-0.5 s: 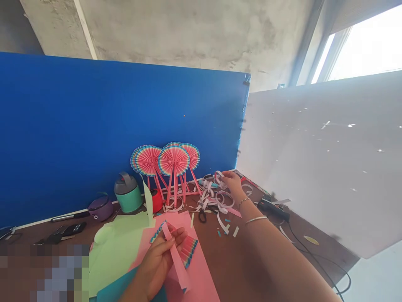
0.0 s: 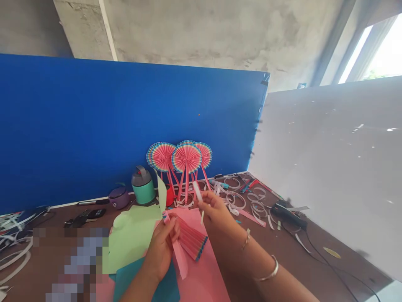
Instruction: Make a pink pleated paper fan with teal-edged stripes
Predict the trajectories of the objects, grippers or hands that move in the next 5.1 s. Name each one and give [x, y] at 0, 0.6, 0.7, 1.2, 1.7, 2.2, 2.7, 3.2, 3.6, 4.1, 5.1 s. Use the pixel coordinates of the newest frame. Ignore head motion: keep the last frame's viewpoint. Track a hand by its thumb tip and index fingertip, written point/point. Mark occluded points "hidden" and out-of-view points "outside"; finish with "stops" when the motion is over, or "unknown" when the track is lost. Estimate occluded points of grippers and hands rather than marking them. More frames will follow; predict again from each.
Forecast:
folded pink pleated paper strip: [177, 250] [169, 239] [169, 239] [170, 238] [169, 242] [164, 243] [166, 243] [168, 240] [170, 241] stops
thin white tape roll: [199, 196] [179, 217] [179, 217] [179, 219] [180, 223] [182, 227] [184, 224] [198, 208] [197, 215] [197, 215] hidden
white tape roll with blue-printed core: [236, 200] [236, 200] [236, 200] [236, 200] [236, 200] [236, 200] [236, 200] [236, 200] [236, 200] [227, 201] [202, 203]
left hand: [176, 217]/[177, 217] [174, 237]/[174, 222] [176, 236]/[174, 220] [177, 235]/[173, 217] [173, 239]/[171, 219] [170, 238]/[171, 226] [164, 243]/[173, 225] [169, 240]/[173, 224] [168, 242]/[174, 225] [168, 244]/[175, 227] [172, 237]/[175, 218]
right hand: [199, 201]/[198, 200] [184, 237]/[180, 239] [184, 237]/[179, 240] [185, 238]/[175, 240] [184, 242]/[175, 240] [184, 247]/[175, 244] [189, 247]/[176, 243] [193, 223]/[190, 225] [229, 204]/[224, 204] [229, 205]/[225, 204] [196, 215]/[197, 219]

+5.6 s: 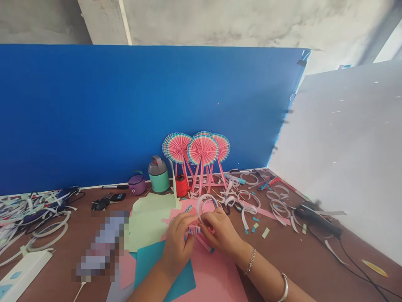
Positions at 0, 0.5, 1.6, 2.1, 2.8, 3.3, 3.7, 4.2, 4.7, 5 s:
folded pink pleated paper strip: [194, 230] [190, 230] [185, 226] [195, 211] [195, 217] [196, 217] stops
white tape roll with blue-printed core: [207, 207] [207, 202] [207, 213] [216, 198] [214, 205] stops
left hand: [190, 229]/[198, 220] [188, 226]/[193, 226] [171, 214]/[187, 205] [183, 209]/[186, 208] [189, 213]/[190, 207] [196, 218]/[198, 210] [196, 218]/[198, 210] [198, 218]/[199, 211] stops
right hand: [201, 222]/[203, 228] [206, 219]/[196, 216] [201, 227]/[201, 226] [214, 213]/[211, 209] [205, 223]/[201, 228] [204, 219]/[202, 225] [203, 218]/[202, 226] stops

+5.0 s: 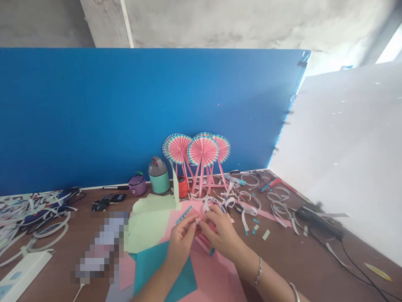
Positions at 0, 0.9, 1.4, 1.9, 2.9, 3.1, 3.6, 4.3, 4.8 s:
folded pink pleated paper strip: [198, 221] [199, 221] [195, 208] [197, 204] [199, 202] [199, 202] [189, 208] stops
white tape roll with blue-printed core: [214, 209] [212, 210] [213, 216] [213, 213] [227, 208] [227, 208] [215, 230] [215, 233] [217, 235]
left hand: [199, 222]/[200, 215] [194, 223]/[199, 216] [182, 215]/[185, 208] [179, 215]/[181, 207] [182, 220]/[183, 210] [182, 219]/[183, 209] [168, 201]/[167, 193] [172, 191]/[172, 180] [173, 193]/[174, 183]
right hand: [202, 220]/[205, 229] [200, 220]/[200, 228] [210, 217]/[202, 203] [219, 208]/[208, 200] [226, 204]/[220, 203] [224, 205]/[217, 204] [209, 218]/[212, 224] [208, 214]/[213, 221] [208, 214]/[211, 221]

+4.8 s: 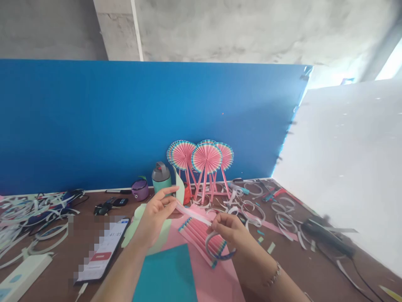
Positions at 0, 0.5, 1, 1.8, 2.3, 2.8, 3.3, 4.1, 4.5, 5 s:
folded pink pleated paper strip: [193, 213] [195, 216] [194, 215] [192, 214] [192, 216] [189, 215] [192, 215] [184, 209] stops
white tape roll with blue-printed core: [220, 246] [222, 247] [224, 252] [216, 255] [215, 255] [215, 256] [219, 255] [211, 242] [214, 236] [217, 244]
left hand: [177, 200]/[179, 189] [183, 205]/[184, 194] [179, 201]/[181, 190] [179, 197]/[180, 188] [196, 213]/[195, 200] [182, 199]/[186, 200] [184, 200]/[188, 200] [170, 193]/[174, 192] [171, 196]/[176, 194] [168, 196]/[175, 193]
right hand: [212, 223]/[214, 230] [210, 223]/[214, 230] [209, 225]/[214, 232] [203, 227]/[208, 234] [203, 228]/[208, 235] [201, 228]/[205, 237] [204, 228]/[209, 237] [206, 225]/[210, 233] [204, 226]/[206, 233] [207, 222]/[204, 218]

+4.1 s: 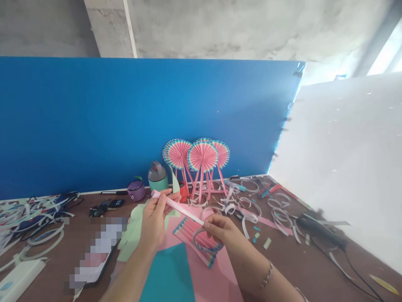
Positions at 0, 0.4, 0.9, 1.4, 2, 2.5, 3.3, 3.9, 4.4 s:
folded pink pleated paper strip: [180, 208] [180, 209] [178, 209] [182, 210] [178, 206] [174, 207] [177, 215] [181, 223] [181, 224]
white tape roll with blue-printed core: [208, 240] [211, 234] [214, 242] [221, 246] [207, 228] [199, 239] [197, 253] [200, 259] [202, 255]
left hand: [165, 193]/[170, 191] [166, 196]/[172, 194] [163, 196]/[170, 193] [166, 194]/[172, 192] [158, 193]/[163, 190] [154, 192]/[160, 188] [164, 201]/[170, 192] [175, 218]/[189, 207] [174, 222]/[188, 210]
right hand: [202, 223]/[207, 231] [200, 225]/[202, 232] [204, 220]/[201, 217] [212, 213]/[207, 220] [214, 212]/[208, 205] [206, 226]/[196, 217] [204, 247]/[197, 231] [203, 244]/[192, 246] [198, 237]/[199, 245]

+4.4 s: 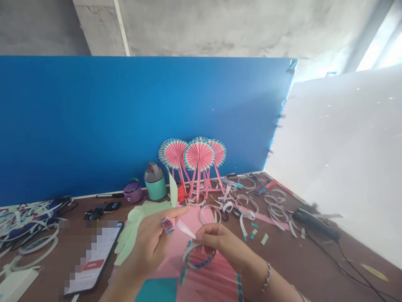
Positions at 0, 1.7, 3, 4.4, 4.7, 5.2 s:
folded pink pleated paper strip: [178, 225] [180, 232] [176, 222] [197, 247] [199, 250] [198, 238]
white tape roll with blue-printed core: [200, 255] [210, 231] [210, 215] [208, 215] [211, 215] [218, 208]
left hand: [171, 223]/[185, 210] [171, 240]/[179, 219] [170, 196]/[174, 196] [192, 210]/[198, 212] [195, 213]/[201, 215] [191, 210]/[196, 210]
right hand: [195, 237]/[197, 245] [202, 222]/[201, 232] [216, 208]/[209, 194] [205, 221]/[201, 203] [203, 218]/[207, 218] [217, 212]/[215, 215]

